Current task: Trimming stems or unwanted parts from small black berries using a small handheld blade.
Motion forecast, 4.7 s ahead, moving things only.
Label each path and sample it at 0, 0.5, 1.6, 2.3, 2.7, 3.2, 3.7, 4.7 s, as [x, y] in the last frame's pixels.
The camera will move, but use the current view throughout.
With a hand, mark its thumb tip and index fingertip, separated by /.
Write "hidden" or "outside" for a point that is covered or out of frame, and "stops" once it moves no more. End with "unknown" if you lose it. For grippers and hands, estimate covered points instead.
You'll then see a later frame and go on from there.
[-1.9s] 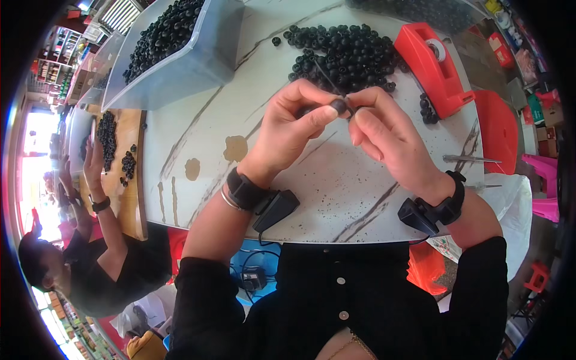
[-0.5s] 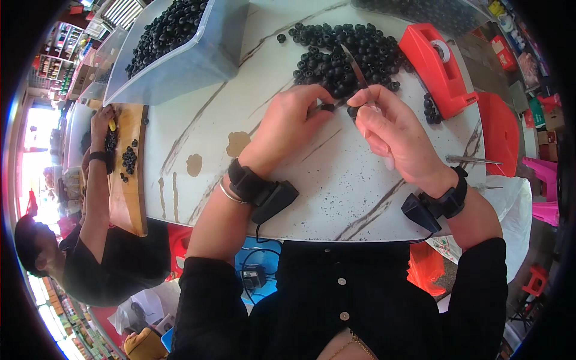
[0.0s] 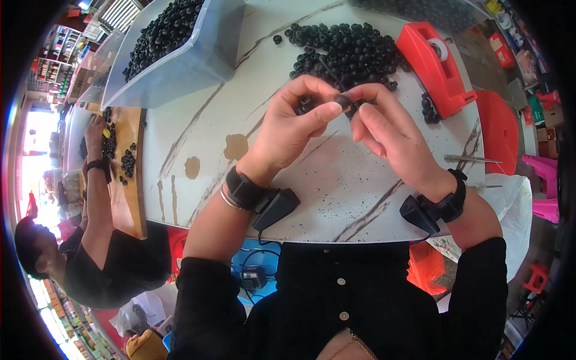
small knife with pale pink handle: [339, 85] [339, 103] [358, 84] [411, 72] [398, 59] [393, 64] [365, 71] [341, 103]
small black berry: hidden hidden hidden hidden [322, 97] [336, 89] [341, 94] [345, 96]
left hand: [337, 107]/[335, 98] [335, 109]/[330, 102] [332, 119]/[328, 109] outside [321, 111]/[323, 93] [331, 90]/[334, 82] [331, 101]/[336, 83] [338, 108]/[334, 93]
right hand: [370, 104]/[349, 99] [358, 124]/[346, 101] [356, 121]/[350, 104] [388, 95]/[377, 89] [383, 74]/[364, 89] [378, 82]/[365, 95] [387, 78]/[353, 90] [357, 119]/[351, 97]

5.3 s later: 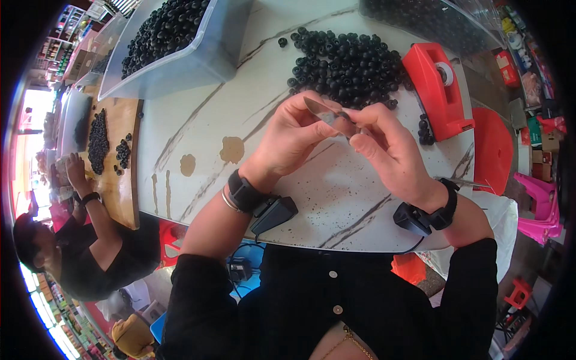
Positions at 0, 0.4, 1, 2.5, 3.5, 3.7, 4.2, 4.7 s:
small knife with pale pink handle: [339, 123] [343, 103] [354, 104] [335, 132] [335, 130] [334, 109] [339, 130] [339, 125]
small black berry: [342, 117] [341, 121] [349, 133] [339, 123] [337, 126] [337, 127] [342, 119] hidden
left hand: [332, 129]/[331, 114] [331, 124]/[332, 115] [341, 132]/[347, 122] [327, 130]/[332, 117] [327, 117]/[334, 125] [324, 114]/[334, 127] [326, 121]/[332, 115] [326, 122]/[333, 115]
right hand: [353, 140]/[351, 124] [364, 127]/[349, 117] [357, 135]/[355, 120] [353, 145]/[345, 116] [353, 146]/[347, 123] [358, 133]/[346, 119] [351, 147]/[349, 116] [353, 144]/[349, 120]

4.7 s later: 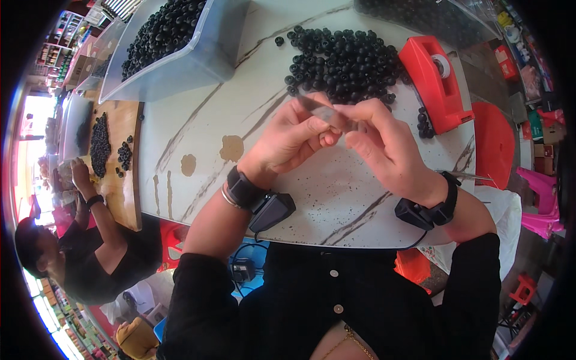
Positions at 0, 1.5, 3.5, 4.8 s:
small knife with pale pink handle: [335, 119] [367, 96] [338, 116] [358, 100]
small black berry: hidden [341, 113] [340, 110] [347, 129]
left hand: [322, 118]/[329, 110] [333, 125]/[329, 112] [328, 122]/[330, 105] [339, 134]/[340, 123]
right hand: [350, 138]/[345, 114] [359, 109]/[349, 101] [356, 137]/[349, 111] [366, 132]/[353, 115]

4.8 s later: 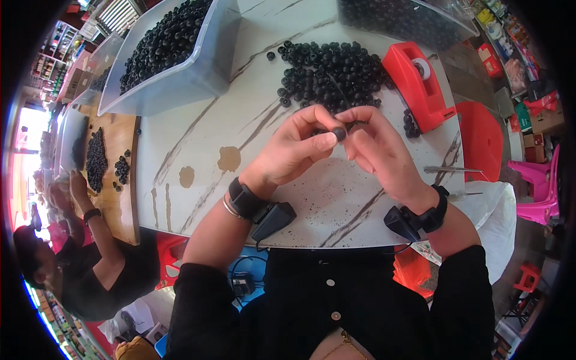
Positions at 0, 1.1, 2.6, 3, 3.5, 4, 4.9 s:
small knife with pale pink handle: [347, 106] [334, 117] hidden [355, 107] [336, 106] [336, 123] [336, 109]
small black berry: [338, 133] [332, 130] hidden hidden [309, 121] stops
small black berry: hidden hidden [338, 128] [331, 116] [333, 117] [334, 114] [335, 120]
left hand: [332, 139]/[332, 129] [318, 126]/[327, 126] [332, 134]/[329, 124] [321, 114]/[329, 114] [326, 120]/[330, 111] [329, 123]/[325, 119] [329, 125]/[327, 118]

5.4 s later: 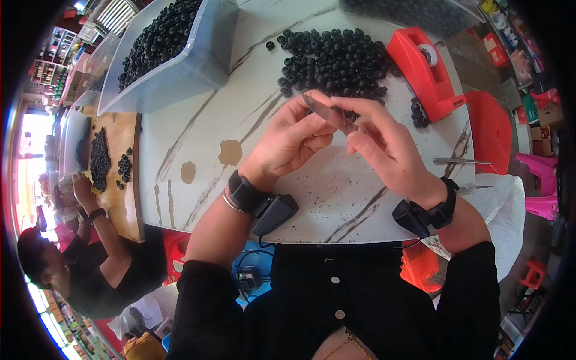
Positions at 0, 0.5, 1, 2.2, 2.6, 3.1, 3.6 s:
small knife with pale pink handle: [337, 120] [337, 117] [334, 102] [362, 87] [366, 84] [359, 87] [342, 96]
small black berry: hidden hidden hidden [350, 130] [350, 128] [339, 117] [333, 108]
left hand: [324, 116]/[329, 105] [322, 114]/[332, 113] [322, 103]/[335, 115] [319, 97]/[332, 106] [342, 140]/[343, 124] [340, 125]/[338, 117] [329, 112]/[331, 101]
right hand: [353, 137]/[340, 103] [353, 137]/[340, 110] [361, 126]/[341, 105] [378, 106]/[357, 95] [380, 99]/[358, 93] [374, 102]/[355, 99] [364, 113]/[346, 109]

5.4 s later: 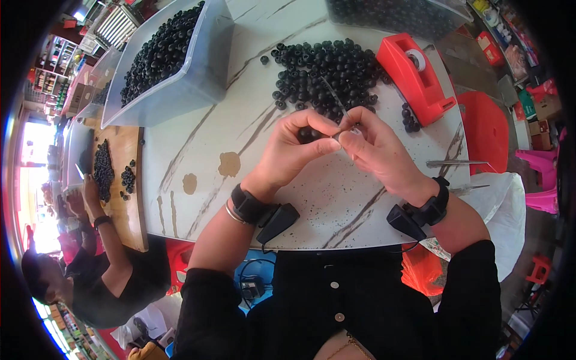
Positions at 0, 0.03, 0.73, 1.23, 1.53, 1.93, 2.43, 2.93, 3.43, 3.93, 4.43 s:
small knife with pale pink handle: [343, 109] [343, 109] [346, 103] [345, 105] [376, 81] [375, 82] [356, 90] [332, 121] [332, 119] [329, 109] [331, 125]
small black berry: [353, 139] [353, 139] [353, 139] [353, 139] [353, 139] [355, 138] [336, 121] [333, 114] [331, 117] stops
left hand: [336, 145]/[333, 134] [336, 146]/[333, 135] [329, 144]/[325, 134] [330, 141]/[328, 131] [321, 114]/[328, 112] [346, 148]/[353, 137] [332, 128]/[336, 120] [324, 122]/[321, 116] [324, 125]/[319, 121] stops
right hand: [345, 134]/[342, 129] [344, 135]/[342, 130] [349, 132]/[341, 127] [345, 136]/[341, 126] [368, 104]/[359, 100] [370, 100]/[359, 99] [371, 103]/[349, 107] [348, 135]/[336, 116] [348, 139]/[337, 120] [353, 129]/[337, 120] [348, 140]/[337, 119]

